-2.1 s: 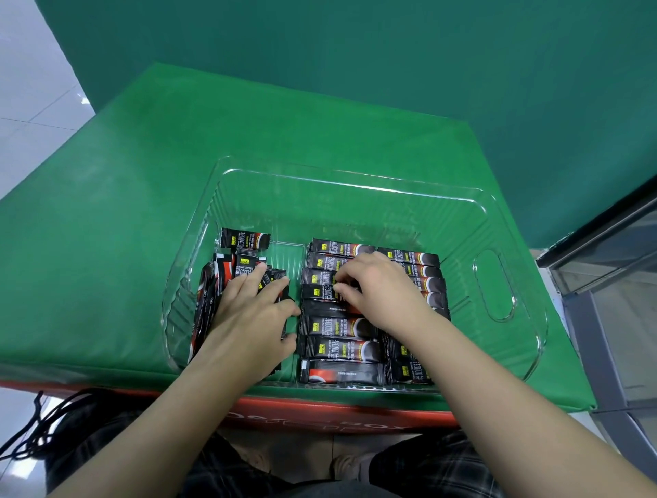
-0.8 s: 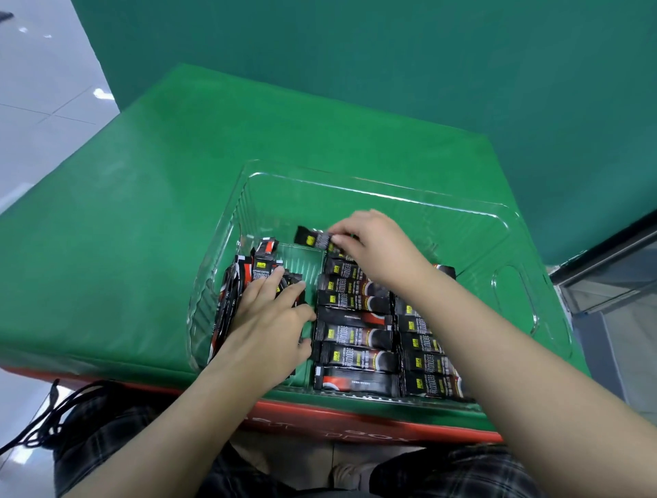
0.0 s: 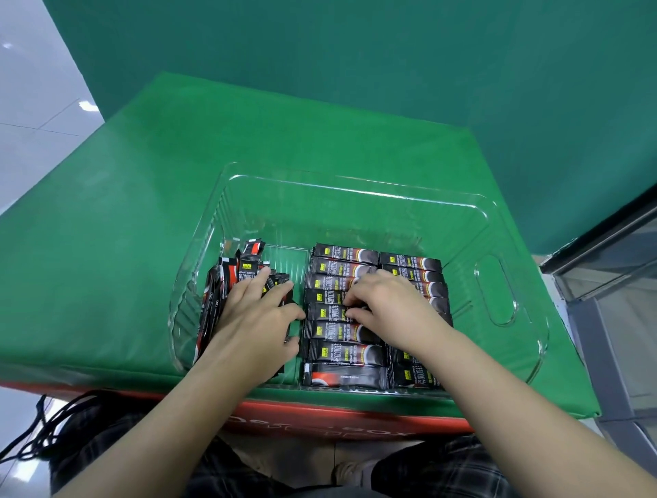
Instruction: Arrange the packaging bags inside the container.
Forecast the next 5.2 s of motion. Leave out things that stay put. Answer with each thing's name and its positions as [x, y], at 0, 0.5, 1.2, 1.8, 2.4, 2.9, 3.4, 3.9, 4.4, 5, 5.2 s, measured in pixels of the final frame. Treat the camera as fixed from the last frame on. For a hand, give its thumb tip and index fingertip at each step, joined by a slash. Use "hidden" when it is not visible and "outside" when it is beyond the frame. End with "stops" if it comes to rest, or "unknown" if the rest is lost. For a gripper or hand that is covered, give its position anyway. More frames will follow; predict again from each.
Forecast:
black coffee sachet: [247, 272] [247, 272] [247, 272] [264, 243] [341, 314] [343, 320] [344, 331] stops
black coffee sachet: hidden hidden hidden hidden hidden hidden hidden [278, 282] [271, 280] [331, 300] [342, 337]
right hand: [343, 306]/[341, 297] [337, 307]/[337, 300] [283, 259]/[274, 248] [279, 215]/[281, 220] [343, 271]/[340, 273] [313, 300]/[308, 299] [348, 316]/[346, 303] [294, 265]/[285, 254] [271, 263]/[271, 262] [320, 301]/[329, 290] [307, 327]/[309, 325]

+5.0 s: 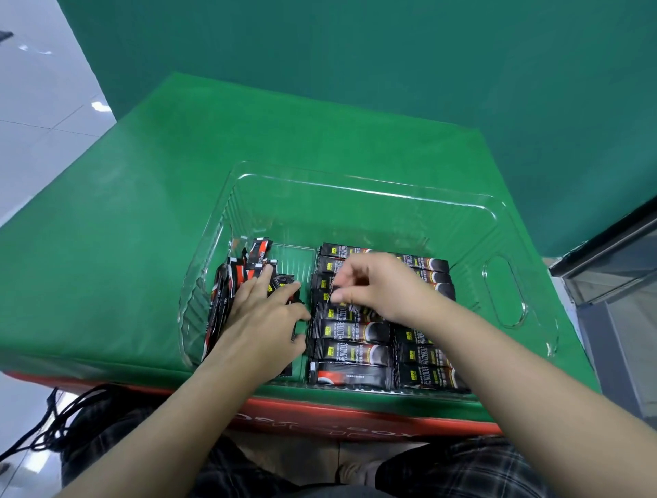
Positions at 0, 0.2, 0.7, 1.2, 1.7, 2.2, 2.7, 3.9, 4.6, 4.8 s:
black coffee sachet: [338, 299] [348, 336] [352, 345] stops
black coffee sachet: hidden hidden hidden hidden [284, 285] [282, 275] [292, 245] [342, 343] [353, 372] [353, 373]
right hand: [326, 300]/[335, 289] [313, 325]/[315, 324] [335, 321]/[331, 306] [347, 359]/[339, 331] [295, 265]/[285, 247] [287, 254]/[284, 256] [313, 222]/[313, 227] [331, 320]/[339, 313] [337, 351]/[332, 343] [353, 368]/[350, 351]

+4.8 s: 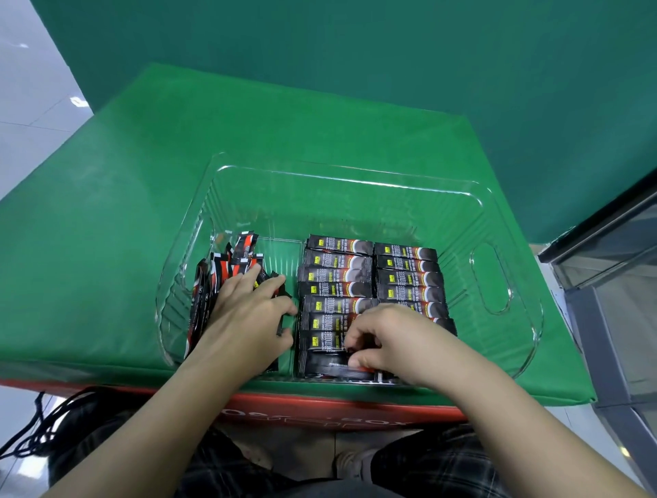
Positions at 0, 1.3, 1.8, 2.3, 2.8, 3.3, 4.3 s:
black coffee sachet: [342, 365] [337, 365] [339, 363] [338, 363] [337, 365] [353, 330] [343, 353]
right hand: [341, 360]/[339, 343] [346, 372]/[351, 366] [348, 373]/[347, 376] [349, 375]/[341, 371] [358, 361]/[358, 372] [365, 341]/[376, 340] [344, 362]/[341, 334]

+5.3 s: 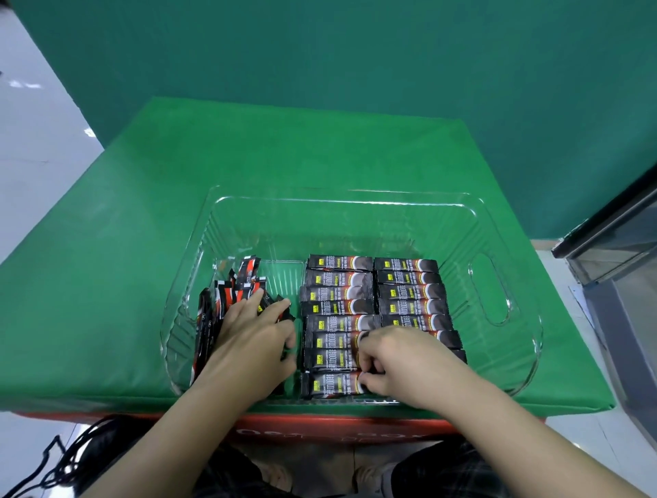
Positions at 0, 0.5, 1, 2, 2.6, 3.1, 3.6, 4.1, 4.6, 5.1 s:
left hand: [295, 348]/[295, 348] [290, 337]/[294, 342] [284, 336]/[289, 342] stops
right hand: [354, 372]/[359, 366] [331, 358]/[293, 360] [338, 354]/[294, 349] [344, 359]/[288, 374] [310, 333]/[295, 325] [308, 340]/[289, 337] [309, 334]/[294, 335] [332, 307]/[295, 302] [334, 299]/[294, 286] [326, 282]/[294, 272]

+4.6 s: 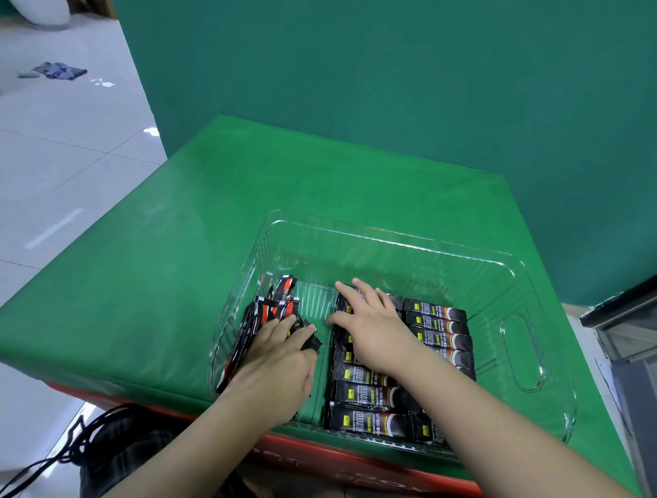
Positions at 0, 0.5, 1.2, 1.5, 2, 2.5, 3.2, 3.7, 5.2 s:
right hand: [362, 332]/[325, 312] [357, 314]/[327, 298] [364, 308]/[338, 289] [358, 312]/[320, 298] [360, 335]/[319, 324] [365, 352]/[313, 339] [368, 366]/[336, 349] [373, 398]/[370, 373] [393, 346]/[375, 316]

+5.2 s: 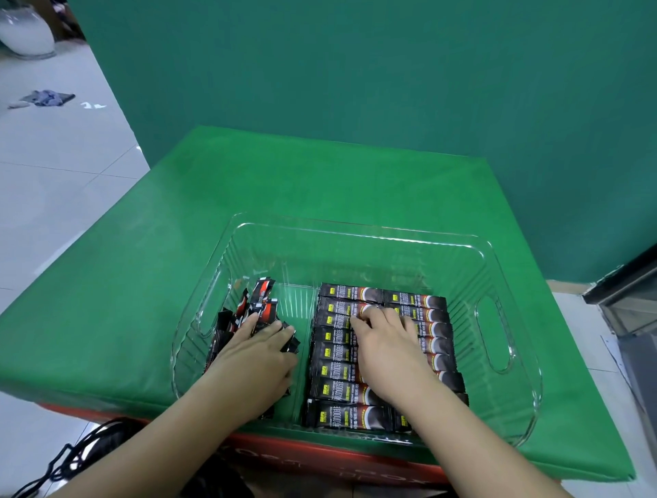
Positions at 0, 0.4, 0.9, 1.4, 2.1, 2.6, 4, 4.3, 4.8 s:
bunch of black and red sachets: [249, 337] [252, 337] [250, 343] [260, 352] [249, 342] [253, 338] [268, 336] [267, 337] [269, 327]
left hand: [298, 362]/[298, 359] [304, 364]/[302, 353] [287, 351]/[291, 313] [255, 317]/[285, 266] [256, 422]/[247, 325] [244, 357]/[241, 304] [270, 331]/[245, 299] [272, 351]/[243, 300] [283, 364]/[244, 304]
right hand: [369, 339]/[352, 311] [317, 328]/[309, 306] [304, 319]/[290, 332] [288, 311]/[288, 329] [258, 358]/[270, 327] [265, 352]/[261, 337] [279, 312]/[258, 332] [290, 307]/[264, 329] [285, 299]/[256, 313]

